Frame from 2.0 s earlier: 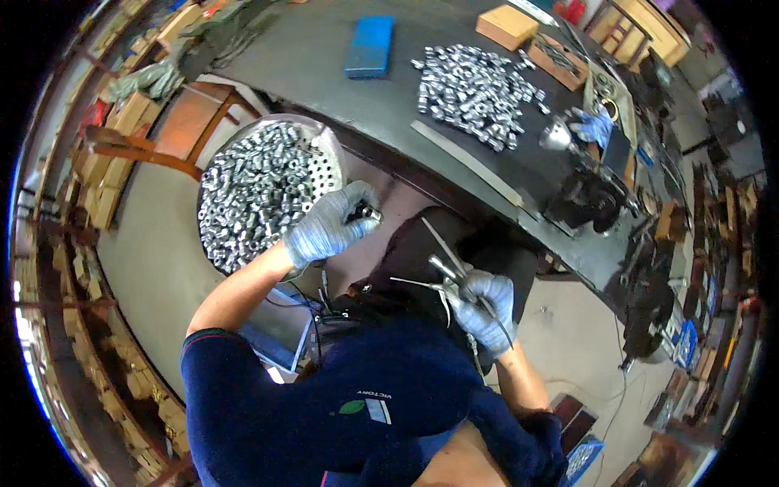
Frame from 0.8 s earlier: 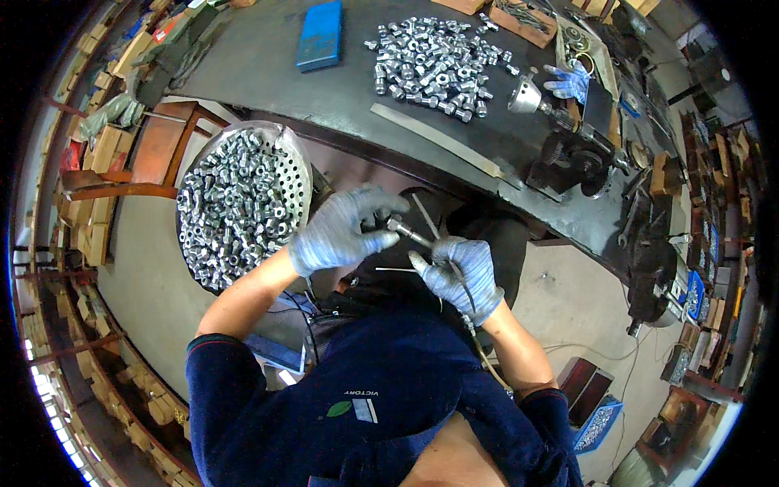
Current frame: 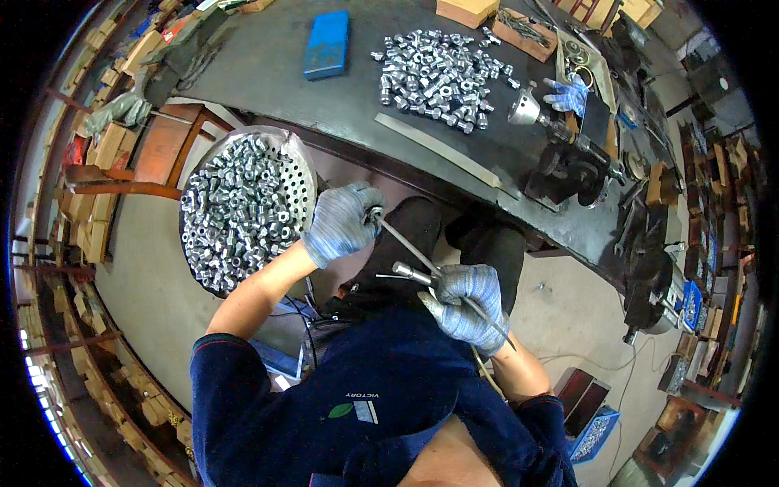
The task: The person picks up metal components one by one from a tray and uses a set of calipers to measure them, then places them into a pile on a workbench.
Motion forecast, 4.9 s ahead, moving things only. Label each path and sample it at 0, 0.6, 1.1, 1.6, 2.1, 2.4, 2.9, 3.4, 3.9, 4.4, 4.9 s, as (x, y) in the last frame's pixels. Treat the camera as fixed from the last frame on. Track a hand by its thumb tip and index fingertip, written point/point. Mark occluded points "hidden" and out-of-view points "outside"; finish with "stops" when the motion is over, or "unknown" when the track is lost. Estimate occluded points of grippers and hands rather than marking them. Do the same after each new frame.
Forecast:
bunch of hand tools (thin file, plug gauge, air gun): (438, 281) (465, 272) (464, 276) (450, 277) (451, 281) (453, 280) (445, 276) (442, 272) (450, 280) (420, 265) (468, 272)
shiny metal fitting: (375, 214) (413, 155) hidden hidden hidden hidden hidden hidden hidden hidden hidden
shiny metal fitting: hidden hidden hidden hidden hidden hidden (387, 250) (387, 240) (376, 216) (398, 232) (424, 85)
left hand: (377, 213)/(380, 206) (411, 160)/(414, 151) (384, 70)/(384, 57) (287, 219)/(282, 210) (292, 218)/(285, 214) (304, 194)/(301, 201) (377, 236)/(389, 252) (398, 253)/(405, 237) (382, 219)/(386, 210) (401, 239)/(405, 224) (423, 96)/(420, 80)
right hand: (414, 300)/(445, 306) (443, 275)/(463, 289) (447, 276)/(469, 291) (438, 281)/(462, 294) (435, 285)/(460, 298) (435, 285)/(460, 299) (416, 288)/(444, 294) (412, 283)/(438, 289) (430, 306)/(462, 308) (392, 276)/(418, 283) (452, 275)/(470, 290)

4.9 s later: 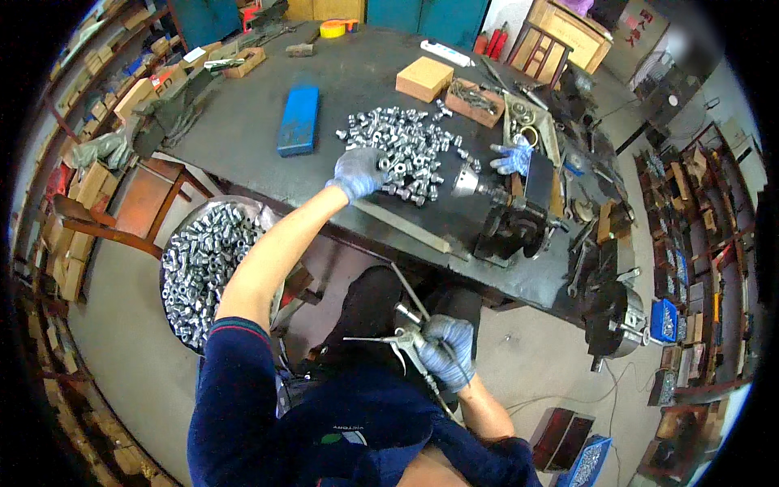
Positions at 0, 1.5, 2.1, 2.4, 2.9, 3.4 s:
bunch of hand tools (thin file, plug gauge, air gun): (424, 330) (400, 335) (399, 332) (406, 331) (390, 345) (395, 321)
shiny metal fitting: hidden (330, 295) (347, 307) (352, 295) (340, 286) (368, 273)
left hand: (383, 174)/(381, 158) (329, 304)/(335, 286) (356, 317)/(360, 305) (354, 306)/(360, 293) (343, 289)/(345, 279) (365, 280)/(371, 269)
right hand: (409, 334)/(426, 345) (378, 346)/(404, 351) (370, 343)/(396, 347) (385, 338)/(408, 346) (370, 366)/(401, 369) (375, 328)/(395, 337)

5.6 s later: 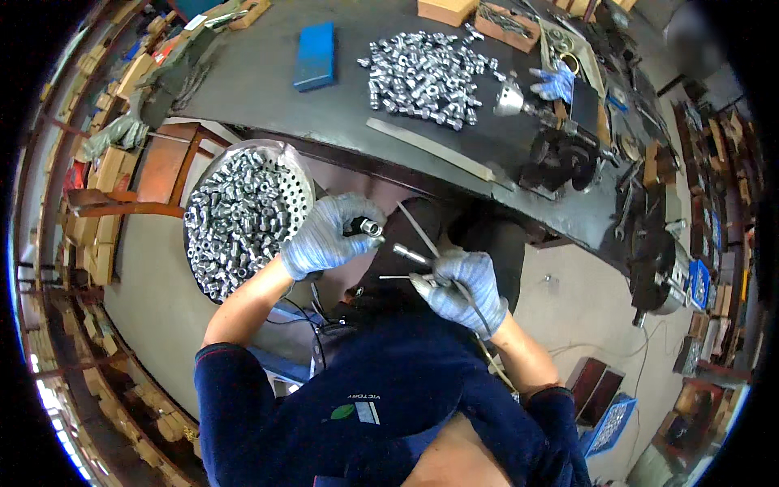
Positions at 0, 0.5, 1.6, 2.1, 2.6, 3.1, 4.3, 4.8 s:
bunch of hand tools (thin file, plug gauge, air gun): (439, 268) (442, 262) (438, 278) (459, 263) (461, 272) (445, 272) (435, 274) (434, 272)
shiny metal fitting: (369, 226) (384, 231) (377, 217) (384, 163) hidden hidden hidden hidden
shiny metal fitting: hidden hidden hidden hidden hidden hidden (353, 243) (379, 249)
left hand: (375, 241)/(376, 224) (399, 244)/(404, 226) (381, 224)/(384, 211) (388, 168)/(389, 159) (384, 56)/(386, 44) (290, 218)/(281, 216) (342, 229)/(360, 235) (388, 250)/(391, 242)
right hand: (412, 282)/(445, 288) (411, 272)/(439, 278) (412, 291)/(441, 299) (435, 269)/(458, 284) (444, 277)/(466, 289) (429, 279)/(453, 290) (412, 289)/(442, 293) (404, 287)/(432, 289)

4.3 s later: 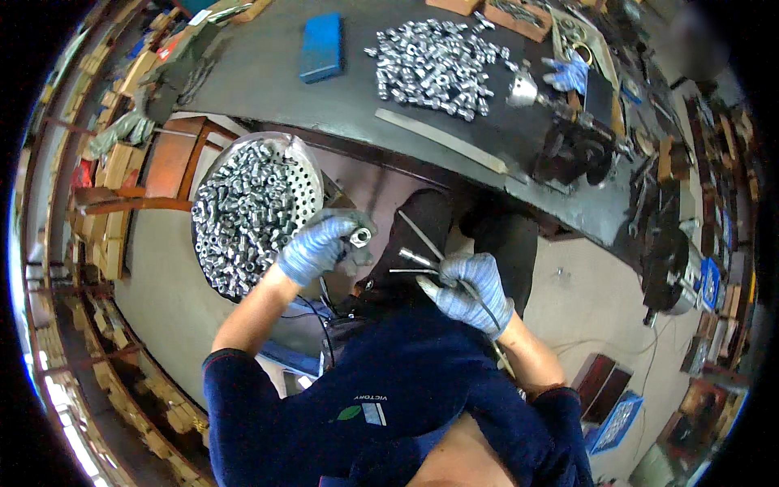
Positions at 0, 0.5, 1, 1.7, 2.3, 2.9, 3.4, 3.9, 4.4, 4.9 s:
bunch of hand tools (thin file, plug gauge, air gun): (444, 269) (443, 267) (462, 269) (422, 260) (465, 272) (454, 266) (451, 268) (452, 262) (451, 259) (449, 284)
shiny metal fitting: (360, 236) (387, 243) (383, 217) (403, 223) hidden hidden hidden hidden hidden hidden
shiny metal fitting: hidden hidden hidden hidden hidden hidden (342, 226) (396, 236) (399, 227) (379, 207)
left hand: (348, 222)/(368, 228) (396, 244)/(400, 235) (393, 224)/(395, 211) (413, 238)/(406, 217) (429, 47)/(423, 34) (297, 234)/(297, 223) (333, 224)/(341, 219) (391, 222)/(404, 240) (410, 245)/(416, 223) (382, 213)/(385, 195)
right hand: (420, 284)/(451, 288) (413, 281)/(441, 284) (437, 288)/(470, 294) (395, 270)/(421, 278) (443, 277)/(466, 291) (440, 278)/(465, 289) (431, 282)/(461, 291) (422, 275)/(452, 281) (425, 270)/(449, 277) (428, 313)/(463, 314)

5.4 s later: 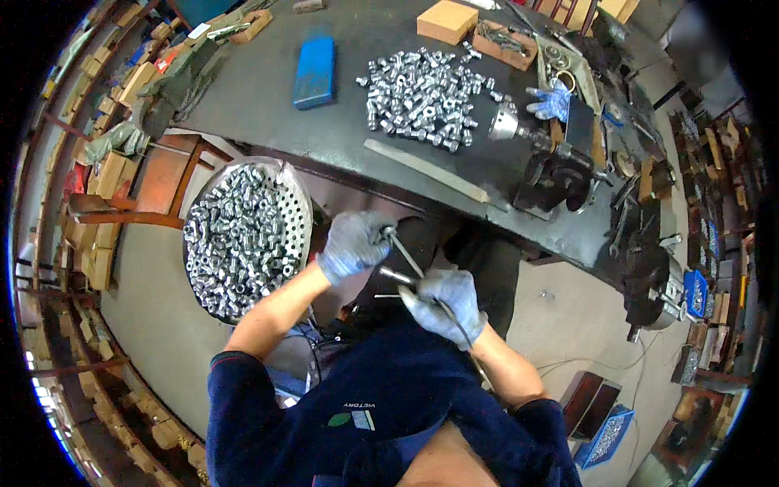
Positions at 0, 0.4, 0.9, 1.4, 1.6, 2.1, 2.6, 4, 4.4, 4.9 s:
bunch of hand tools (thin file, plug gauge, air gun): (425, 286) (452, 292) (440, 291) (444, 295) (442, 293) (437, 291) (424, 283) (412, 274) (456, 288) (450, 293)
shiny metal fitting: hidden hidden hidden hidden hidden (320, 239) (361, 263) (392, 242) (413, 128) hidden
left hand: (389, 234)/(390, 223) (416, 86)/(409, 71) (278, 254)/(278, 237) (295, 255)/(292, 245) (293, 250)/(285, 245) (326, 249)/(329, 235) (374, 271)/(377, 260) (391, 248)/(393, 233) (413, 132)/(412, 120) (319, 200)/(318, 187)
right hand: (400, 293)/(424, 301) (437, 294)/(456, 305) (428, 295)/(449, 308) (434, 302)/(455, 314) (430, 300)/(452, 312) (418, 303)/(445, 310) (396, 297)/(418, 298) (389, 289)/(415, 298) (435, 288)/(456, 300) (441, 297)/(461, 311)

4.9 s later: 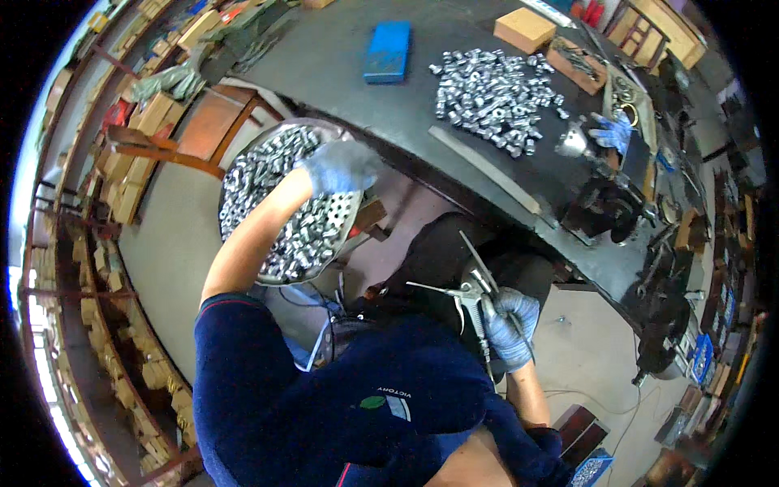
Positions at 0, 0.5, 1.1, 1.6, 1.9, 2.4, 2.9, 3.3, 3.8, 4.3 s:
bunch of hand tools (thin file, plug gauge, air gun): (487, 295) (479, 297) (481, 293) (474, 288) (476, 290) (467, 304) (470, 297) (483, 303) (483, 298) (477, 294)
shiny metal fitting: hidden hidden (429, 255) (430, 254) (430, 253) (417, 235) (439, 215) (484, 85) hidden hidden
left hand: (373, 175)/(374, 163) (335, 226)/(332, 216) (413, 242)/(439, 252) (437, 269)/(445, 254) (438, 269)/(447, 252) (420, 239)/(427, 228) (440, 224)/(445, 213) (484, 93)/(479, 80) (347, 194)/(357, 175) (303, 245)/(298, 229)
right hand: (477, 296)/(494, 314) (465, 301)/(484, 317) (455, 301)/(478, 311) (445, 296)/(470, 309) (455, 297)/(477, 308) (442, 324)/(472, 331) (441, 305)/(465, 319) (456, 309)/(482, 325) (463, 306)/(485, 322) (463, 306)/(482, 320)

